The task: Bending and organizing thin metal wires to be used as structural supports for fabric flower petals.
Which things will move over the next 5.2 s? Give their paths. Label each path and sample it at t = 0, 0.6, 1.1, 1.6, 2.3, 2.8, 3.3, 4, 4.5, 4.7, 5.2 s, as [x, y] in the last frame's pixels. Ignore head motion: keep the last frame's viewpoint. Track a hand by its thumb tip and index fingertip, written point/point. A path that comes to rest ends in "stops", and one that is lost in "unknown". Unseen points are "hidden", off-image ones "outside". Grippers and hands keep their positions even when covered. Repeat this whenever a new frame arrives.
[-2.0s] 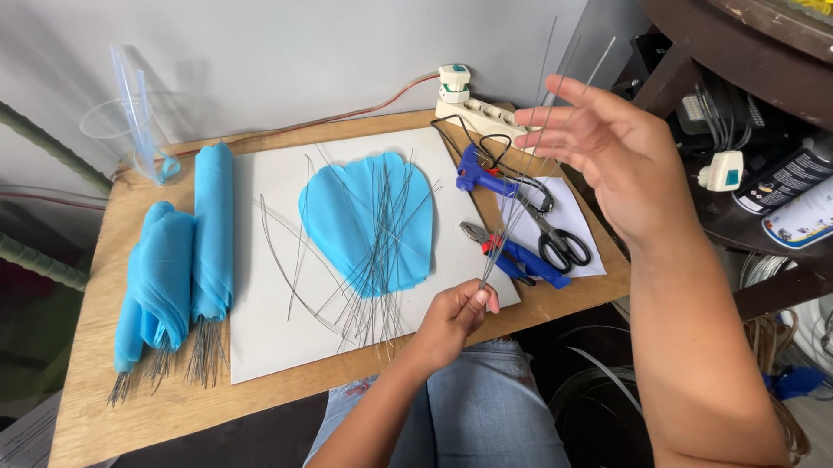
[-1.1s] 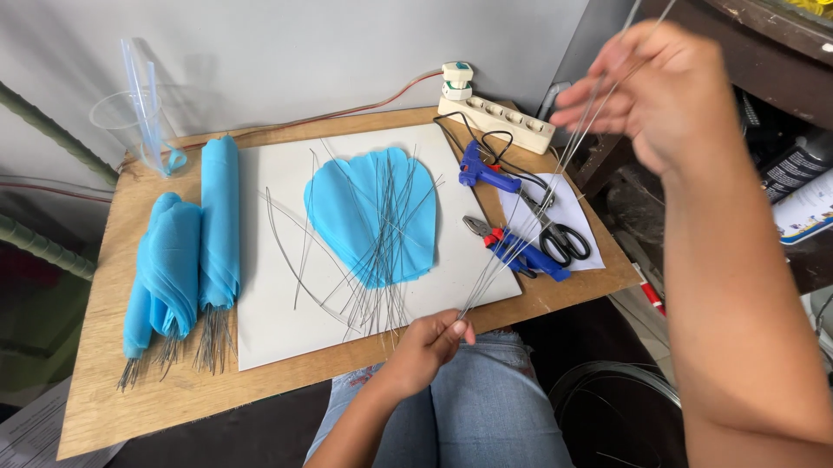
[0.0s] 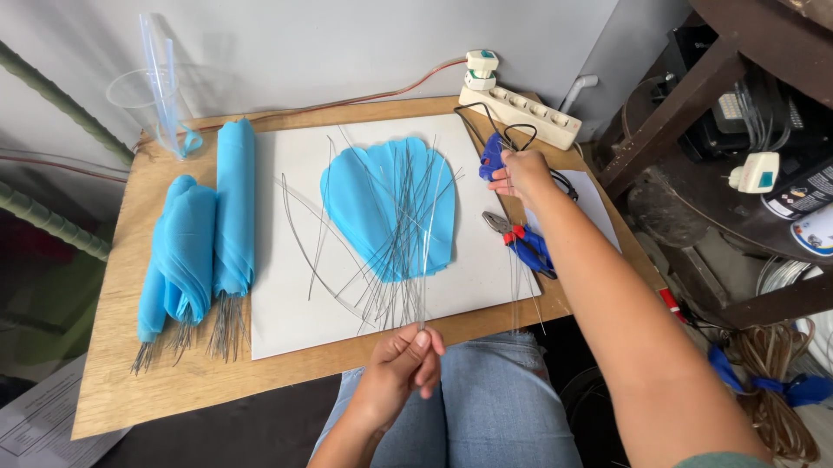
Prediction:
small bunch of long thin wires: [517, 241] [489, 232] stops
long curved thin wire: [305, 257] [305, 257] [305, 257] [305, 257] [305, 257] [309, 214] [294, 158] [405, 270] [436, 309] [439, 316] [456, 311]
left hand: [430, 332]/[441, 356] [479, 321]/[495, 341] [444, 371]/[461, 362] [332, 362]/[345, 346] [305, 231]/[287, 237] [302, 225]/[291, 219] [231, 156]/[225, 154] [411, 262]/[412, 235] [454, 305]/[449, 301] [459, 306]/[454, 298] [460, 367]/[465, 357]
right hand: [505, 154]/[501, 159] [461, 298]/[477, 311] unknown

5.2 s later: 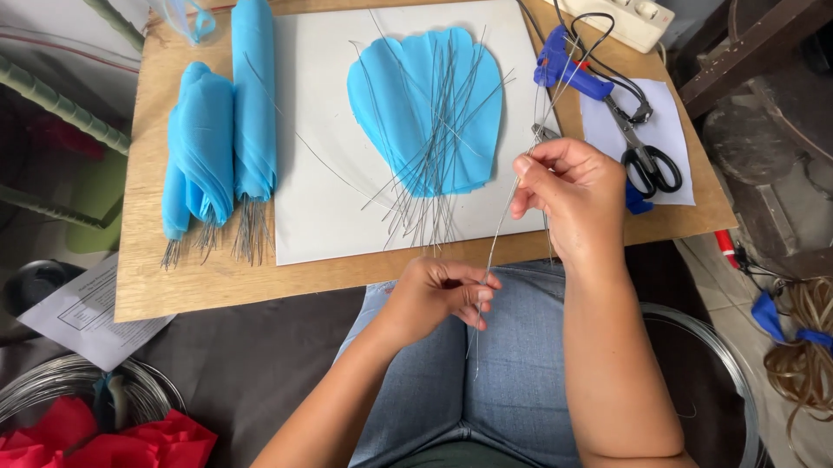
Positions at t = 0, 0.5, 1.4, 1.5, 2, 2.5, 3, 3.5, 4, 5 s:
small bunch of long thin wires: [540, 130] [540, 130] [540, 130] [540, 130] [540, 130] [540, 130] [562, 193] [473, 233] [489, 237] [568, 256]
long curved thin wire: [497, 234] [521, 222] [522, 210] [527, 208] [493, 240] [440, 218] [455, 214] [463, 208] [470, 232] [501, 242]
left hand: [491, 295]/[497, 285] [493, 314]/[501, 312] [492, 307]/[502, 303] [491, 313]/[502, 308] [493, 264]/[509, 258] [444, 209]/[461, 209] [461, 203]/[475, 198] [462, 195]/[473, 185] [481, 225]/[491, 219] [505, 256]/[519, 253]
right hand: [519, 159]/[526, 160] [570, 115]/[602, 66] [576, 100]/[602, 57] [578, 90]/[610, 58] [513, 135]/[529, 95] [546, 207]/[552, 214] [543, 254]/[543, 241] [474, 324]/[473, 307] [528, 250]/[522, 241] [545, 151]/[550, 114]

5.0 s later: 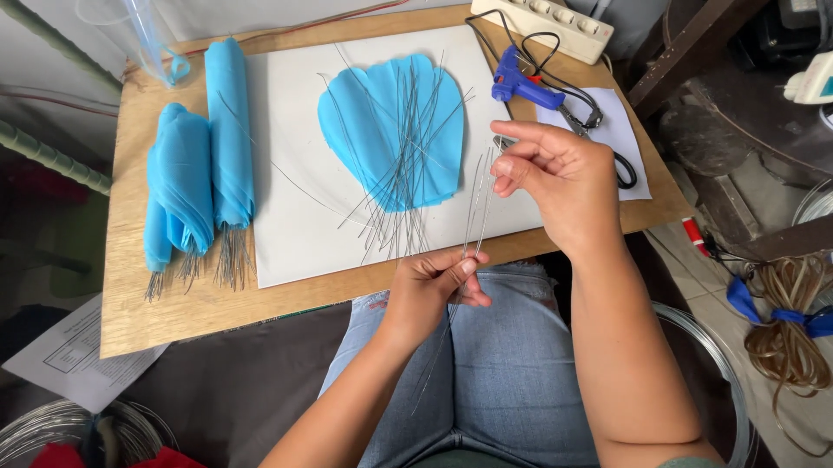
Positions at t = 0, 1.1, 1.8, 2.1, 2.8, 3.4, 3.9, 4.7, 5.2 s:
large bundle of thin metal wires: [401, 165] [401, 165] [401, 165] [401, 165] [401, 165] [406, 157] [343, 192] [403, 56] [380, 22]
small bunch of long thin wires: [469, 241] [474, 250] [467, 211] [454, 212] [444, 140] hidden hidden hidden hidden
long curved thin wire: [465, 247] [475, 254] [475, 213] [464, 214] hidden hidden hidden hidden hidden
left hand: [473, 261]/[487, 257] [482, 265]/[497, 263] [462, 231]/[486, 242] [454, 239]/[468, 255] [307, 184]/[272, 164] [331, 178]/[293, 142] [309, 187]/[299, 170] [413, 209]/[402, 193] [412, 168]/[400, 150]
right hand: [495, 160]/[496, 127] [490, 173]/[492, 140] [500, 114]/[506, 103] [479, 107]/[481, 82] [446, 117]/[451, 129] [411, 135]/[421, 108] [329, 179]/[348, 110] [354, 71]/[378, 118] [324, 78]/[367, 119]

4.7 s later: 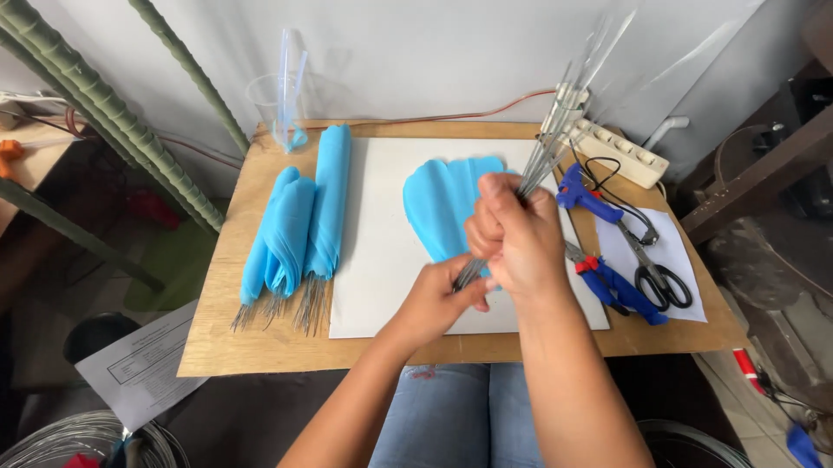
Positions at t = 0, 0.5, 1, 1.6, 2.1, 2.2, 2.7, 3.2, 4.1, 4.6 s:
large bundle of thin metal wires: [531, 175] [497, 142] [540, 97] [501, 125] [494, 76] [493, 65] [525, 76] [575, 97] [557, 146] [537, 157]
left hand: [494, 289]/[485, 274] [486, 252]/[477, 234] [468, 240]/[472, 208] [489, 170]/[480, 125] [518, 66]/[514, 98] [546, 45]/[507, 91] [542, 64]/[509, 117] [594, 112]/[531, 141] [595, 143]/[528, 158] [572, 150]/[518, 169]
right hand: [484, 177]/[493, 214] [441, 173]/[469, 208] [476, 158]/[496, 195] [466, 188]/[487, 217] [463, 201]/[482, 217] [464, 195]/[488, 215] [509, 179]/[504, 139] outside outside/[561, 3] [558, 98]/[543, 108]

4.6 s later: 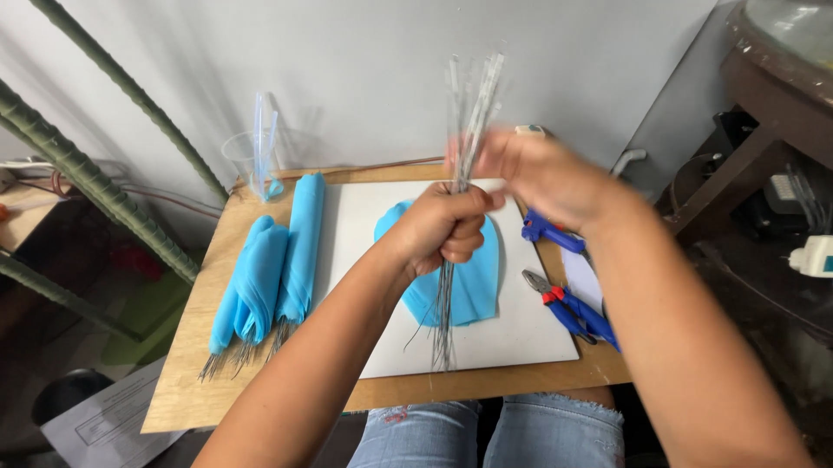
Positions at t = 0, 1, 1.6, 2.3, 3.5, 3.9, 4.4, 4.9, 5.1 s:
large bundle of thin metal wires: [457, 208] [449, 290] [430, 292] [423, 291] [433, 287] [415, 290] [317, 285] [397, 295] [416, 296]
left hand: [500, 198]/[452, 217] [439, 340]/[456, 357] [425, 344]/[420, 350] [420, 341]/[429, 343] [424, 340]/[421, 352] [412, 336]/[414, 349] [323, 318]/[333, 320] [389, 337]/[400, 342] [407, 340]/[419, 348]
right hand: [475, 155]/[465, 163] [441, 329]/[443, 333] [430, 334]/[432, 335] [434, 331]/[432, 334] [425, 333]/[428, 339] [425, 333]/[430, 336] [444, 336]/[444, 330] [449, 296]/[457, 291] [434, 313]/[438, 309]

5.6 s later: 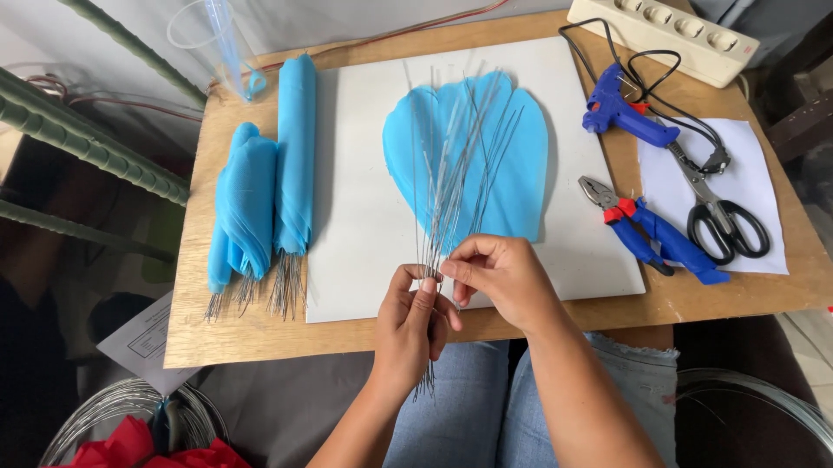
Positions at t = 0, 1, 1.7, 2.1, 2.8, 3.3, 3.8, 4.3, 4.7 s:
large bundle of thin metal wires: [439, 227] [400, 233] [437, 233] [424, 235] [374, 231] [438, 234] [426, 232] [351, 226] [403, 228]
left hand: [430, 279]/[434, 289] [395, 277]/[403, 277] [427, 282]/[442, 284] [419, 283]/[434, 285] [374, 274]/[379, 278] [425, 283]/[437, 288] [421, 285]/[429, 289] [362, 269]/[369, 269] [403, 283]/[396, 299]
right hand: [442, 266]/[448, 273] [495, 196]/[502, 191] [442, 275]/[438, 269] [439, 270]/[439, 270] [489, 206]/[495, 201] [438, 271]/[440, 275] [435, 270]/[435, 275] [506, 219]/[500, 224] [487, 199]/[512, 179]

